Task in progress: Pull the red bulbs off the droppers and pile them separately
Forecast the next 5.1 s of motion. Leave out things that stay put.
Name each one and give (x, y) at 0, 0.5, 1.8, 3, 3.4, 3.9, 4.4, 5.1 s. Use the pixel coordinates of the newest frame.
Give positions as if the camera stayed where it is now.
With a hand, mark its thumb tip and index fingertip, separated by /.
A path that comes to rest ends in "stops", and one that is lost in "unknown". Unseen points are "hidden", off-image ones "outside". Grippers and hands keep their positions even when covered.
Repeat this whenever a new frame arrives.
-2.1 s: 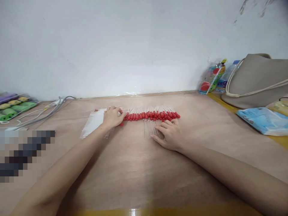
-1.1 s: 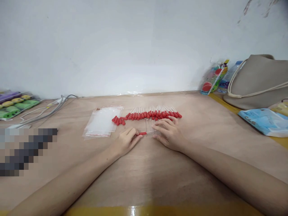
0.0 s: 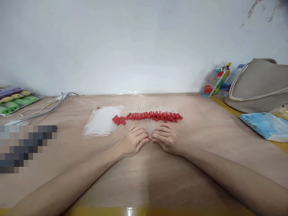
red dropper bulb: (147, 138) (148, 140) (147, 137) (130, 123) (112, 112) hidden hidden hidden
clear dropper tube: (151, 139) (152, 141) (151, 138) (162, 122) (161, 124) hidden hidden hidden
red dropper bulb: hidden hidden hidden hidden (128, 116) (128, 116) (128, 116) (141, 129)
left hand: (148, 140)/(148, 140) (148, 141)/(149, 143) (148, 138)/(150, 136) (128, 124)/(132, 123) (115, 113)/(116, 106) (121, 117)/(123, 118) (128, 112)/(125, 115) (140, 128)/(137, 130)
right hand: (154, 139)/(152, 138) (156, 141)/(152, 139) (153, 139)/(151, 139) (169, 125)/(164, 121) (167, 126)/(165, 126) (158, 133)/(161, 131) (159, 132)/(161, 128) (161, 132)/(160, 120)

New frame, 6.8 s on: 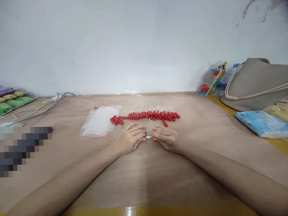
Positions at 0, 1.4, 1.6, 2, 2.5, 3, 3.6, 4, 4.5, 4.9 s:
red dropper bulb: (129, 116) (129, 116) (129, 116) (129, 114) (129, 116) (147, 132) (148, 134) (147, 135) (141, 134) (127, 137)
clear dropper tube: hidden hidden hidden (132, 109) (138, 114) (154, 132) (152, 134) (152, 136) (159, 125) (163, 124)
left hand: (144, 138)/(146, 137) (125, 115)/(125, 113) (127, 114)/(128, 111) (128, 114)/(126, 115) (128, 117)/(129, 115) (143, 135)/(146, 132) (149, 136)/(149, 134) (148, 136)/(148, 136) (139, 135)/(141, 134) (127, 135)/(129, 136)
right hand: (158, 139)/(150, 135) (156, 132)/(159, 128) (156, 132)/(159, 128) (157, 131)/(159, 128) (160, 128)/(161, 115) (155, 134)/(152, 131) (153, 135)/(152, 135) (155, 137)/(152, 136) (164, 127)/(161, 125) (166, 125)/(165, 126)

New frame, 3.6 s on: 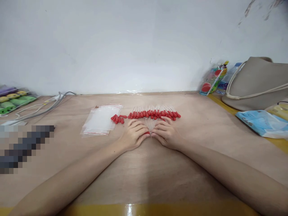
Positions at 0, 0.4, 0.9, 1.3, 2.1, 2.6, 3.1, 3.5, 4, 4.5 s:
red dropper bulb: (148, 133) (147, 133) (141, 133) (127, 136) (118, 123) (116, 112) hidden hidden hidden hidden
clear dropper tube: (152, 133) (151, 135) (159, 124) (163, 123) hidden hidden hidden hidden hidden hidden
red dropper bulb: hidden hidden (130, 116) (130, 116) (130, 116) (130, 116) (130, 116) (130, 114) (133, 113) (143, 133)
clear dropper tube: hidden hidden hidden hidden hidden hidden hidden (133, 109) (139, 109) (151, 133)
left hand: (149, 134)/(149, 133) (148, 135)/(148, 134) (139, 134)/(141, 133) (127, 133)/(129, 135) (122, 126)/(118, 123) (119, 116)/(121, 115) (124, 111)/(124, 111) (132, 113)/(128, 116) (134, 115)/(133, 115) (145, 136)/(141, 135)
right hand: (153, 134)/(152, 134) (154, 136)/(152, 135) (164, 127)/(161, 125) (166, 124)/(165, 126) (159, 128)/(161, 127) (160, 127)/(161, 126) (160, 126)/(161, 125) (160, 126)/(161, 126) (160, 127)/(161, 115) (154, 133)/(152, 130)

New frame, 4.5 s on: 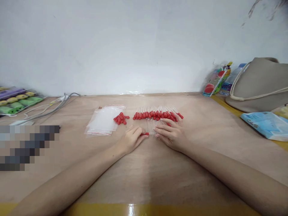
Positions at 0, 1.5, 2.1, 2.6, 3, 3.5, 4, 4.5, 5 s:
red dropper bulb: (146, 134) (134, 120) (112, 114) (111, 114) hidden hidden hidden hidden hidden
clear dropper tube: (153, 134) (159, 122) (161, 123) hidden hidden hidden hidden hidden hidden
red dropper bulb: hidden hidden (135, 117) (135, 117) (135, 117) (134, 112) (148, 133) (148, 136) (149, 138)
clear dropper tube: hidden hidden hidden hidden hidden (140, 107) (156, 133) (153, 136) (153, 138)
left hand: (147, 136)/(144, 136) (132, 125)/(138, 121) (118, 113)/(116, 112) (115, 112)/(115, 112) (132, 116)/(129, 115) (131, 113)/(129, 114) (142, 135)/(143, 134) (150, 138)/(152, 135) (149, 140)/(152, 137)
right hand: (157, 134)/(154, 131) (166, 126)/(162, 121) (165, 125)/(163, 125) (156, 133)/(158, 130) (158, 130)/(159, 128) (162, 126)/(162, 127) (157, 136)/(155, 129) (155, 138)/(152, 135) (156, 140)/(152, 140)

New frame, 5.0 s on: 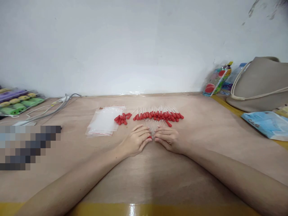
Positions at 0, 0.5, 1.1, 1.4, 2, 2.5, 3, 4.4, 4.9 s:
red dropper bulb: (150, 138) (149, 139) (133, 118) (114, 110) hidden hidden hidden hidden hidden
clear dropper tube: (153, 139) (154, 138) (159, 123) (162, 123) hidden hidden hidden hidden hidden
red dropper bulb: hidden hidden hidden (135, 118) (135, 118) (135, 118) (137, 125) (147, 138) (134, 125)
clear dropper tube: hidden hidden hidden hidden hidden hidden (146, 120) (152, 138) (160, 126)
left hand: (150, 140)/(152, 138) (149, 141)/(151, 139) (131, 121)/(134, 117) (115, 111)/(114, 107) (121, 113)/(119, 112) (131, 115)/(128, 117) (136, 126)/(134, 126) (147, 139)/(149, 140) (132, 125)/(135, 124)
right hand: (156, 140)/(153, 140) (159, 141)/(154, 139) (166, 126)/(161, 123) (165, 125)/(163, 125) (156, 134)/(158, 132) (158, 132)/(159, 129) (159, 130)/(159, 118) (159, 140)/(153, 137) (166, 129)/(161, 125)

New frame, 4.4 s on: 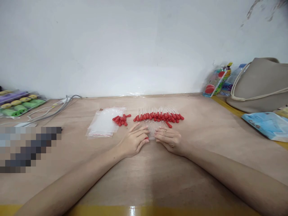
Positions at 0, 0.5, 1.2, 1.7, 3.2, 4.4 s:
red dropper bulb: (148, 139) (134, 126) (111, 113) hidden hidden hidden
clear dropper tube: (152, 139) (161, 127) (160, 129) hidden hidden hidden
red dropper bulb: (135, 119) (135, 119) (135, 119) (135, 119) (151, 135) (149, 140)
left hand: (148, 140)/(149, 141) (133, 126)/(135, 125) (118, 114)/(116, 113) (139, 121)/(135, 119) (152, 138)/(154, 133) (149, 142)/(151, 142)
right hand: (159, 141)/(153, 139) (166, 130)/(162, 126) (161, 131)/(161, 129) (157, 139)/(159, 131) (157, 138)/(152, 134) (165, 140)/(155, 138)

